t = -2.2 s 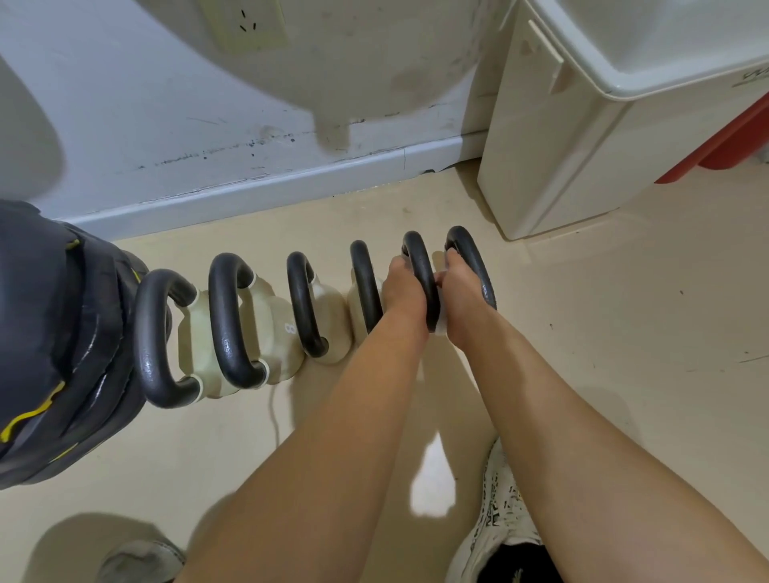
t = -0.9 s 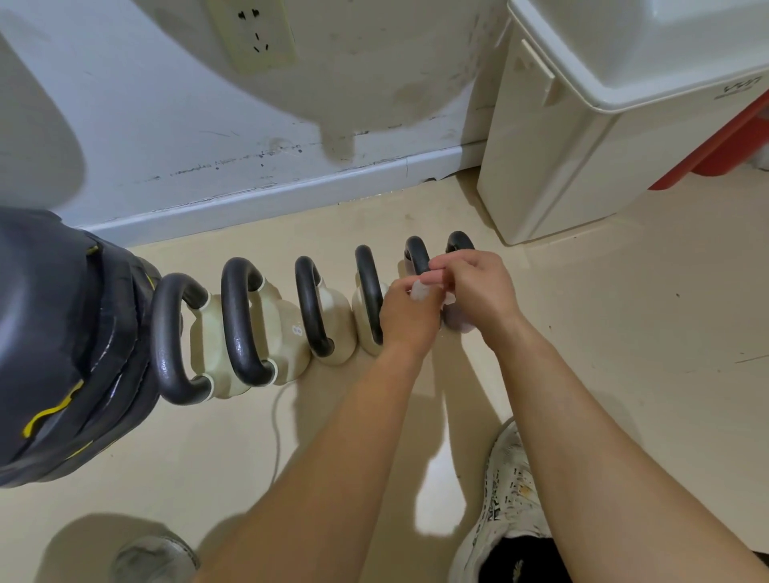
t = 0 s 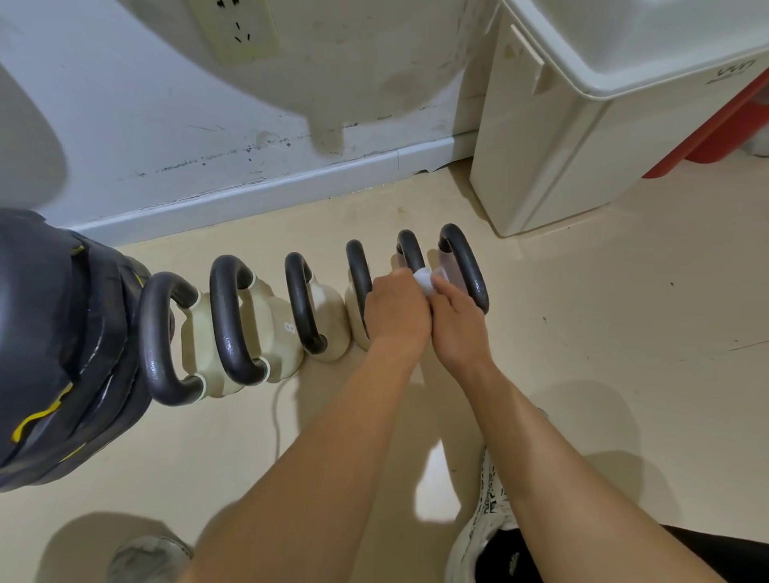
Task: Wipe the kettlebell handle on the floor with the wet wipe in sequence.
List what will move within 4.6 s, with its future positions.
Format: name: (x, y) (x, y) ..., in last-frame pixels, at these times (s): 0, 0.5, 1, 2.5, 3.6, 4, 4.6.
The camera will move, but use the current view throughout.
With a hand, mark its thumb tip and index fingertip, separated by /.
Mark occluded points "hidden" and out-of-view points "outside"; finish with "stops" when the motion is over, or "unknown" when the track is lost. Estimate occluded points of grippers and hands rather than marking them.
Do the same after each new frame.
white wet wipe: (424, 280) (415, 261) (411, 245) (423, 292) (423, 286) (412, 252) hidden
left hand: (407, 280)/(412, 291) (411, 265)/(423, 273) (408, 245)/(413, 253) (423, 297)/(436, 301) (419, 292)/(436, 282) (391, 229)/(428, 249) (376, 200)/(404, 222)
right hand: (435, 287)/(414, 285) (411, 274)/(412, 263) (418, 253)/(404, 273) (433, 293)/(416, 292) (438, 294)/(429, 298) (424, 270)/(399, 272) (424, 198)/(397, 236)

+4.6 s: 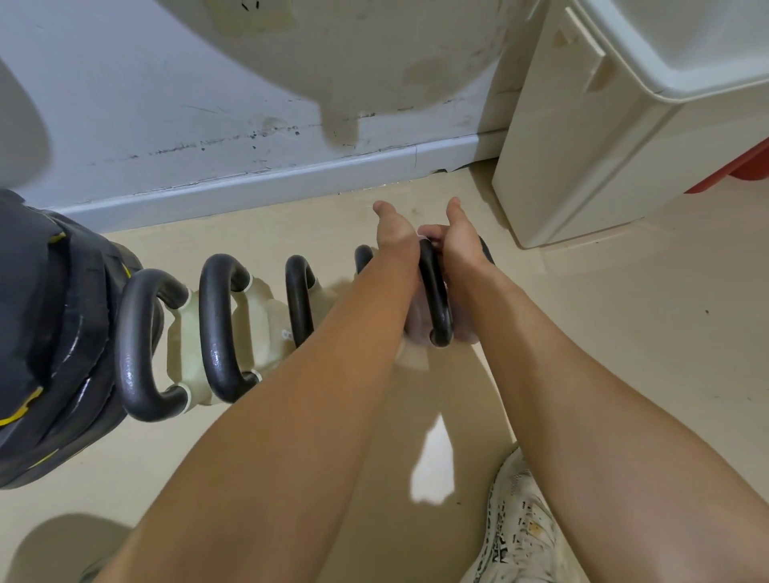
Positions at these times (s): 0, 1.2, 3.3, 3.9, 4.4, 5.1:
white wet wipe: hidden (440, 339) (492, 282) (501, 289) stops
left hand: (392, 202)/(422, 230) (437, 342)/(439, 334) (486, 288)/(467, 261) (482, 292)/(475, 282) (494, 293)/(504, 305) (495, 283)/(505, 296)
right hand: (447, 204)/(413, 245) (462, 350)/(455, 333) (491, 295)/(473, 289) (501, 299)/(494, 288) (509, 293)/(508, 286) (501, 284)/(498, 284)

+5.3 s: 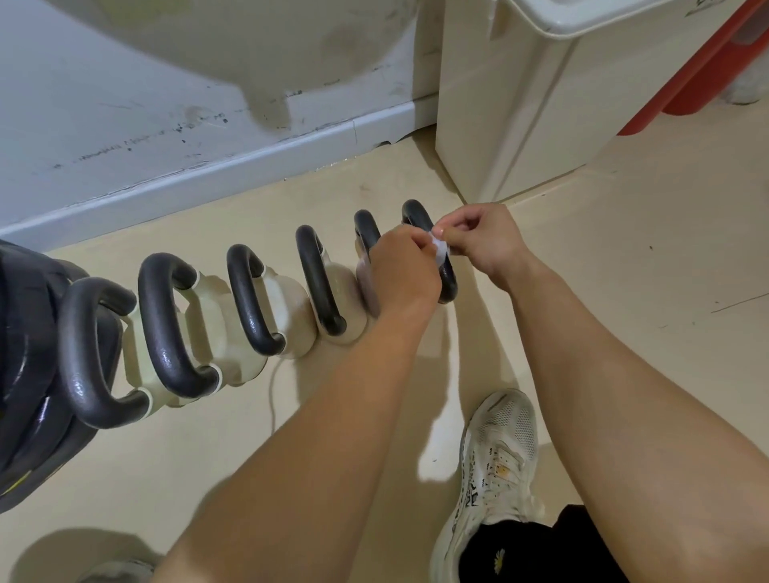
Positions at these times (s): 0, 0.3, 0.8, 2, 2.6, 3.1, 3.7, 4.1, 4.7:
white wet wipe: (439, 248) (431, 233) (438, 250) (452, 301) (449, 300) (439, 242) (418, 217) (405, 202) (431, 233)
left hand: (435, 236)/(439, 253) (423, 227)/(432, 237) (432, 246)/(443, 256) (444, 295)/(445, 299) (444, 305)/(458, 293) (424, 240)/(437, 246) (398, 213)/(400, 198) (401, 205)/(401, 197) (413, 231)/(423, 236)
right hand: (439, 236)/(437, 235) (430, 225)/(428, 224) (439, 240)/(438, 243) (456, 292)/(461, 295) (450, 307)/(452, 293) (449, 242)/(443, 244) (429, 215)/(412, 218) (420, 196)/(407, 195) (444, 239)/(434, 237)

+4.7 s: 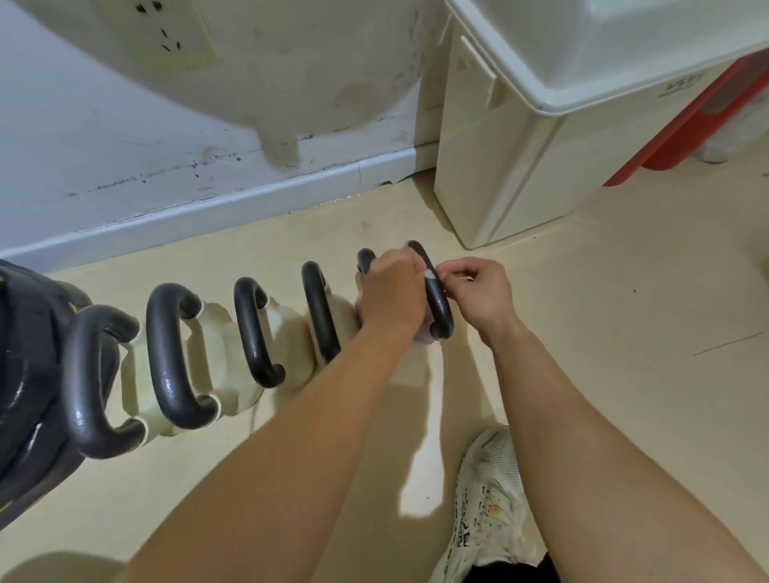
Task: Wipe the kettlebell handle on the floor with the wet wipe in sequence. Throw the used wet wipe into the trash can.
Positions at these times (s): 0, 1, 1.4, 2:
white wet wipe: (430, 274) (419, 298) (450, 232) outside
left hand: (414, 271)/(423, 277) (389, 297)/(396, 277) (389, 244)/(404, 210) outside
right hand: (442, 279)/(433, 277) (421, 355)/(435, 329) (472, 226)/(443, 212) outside

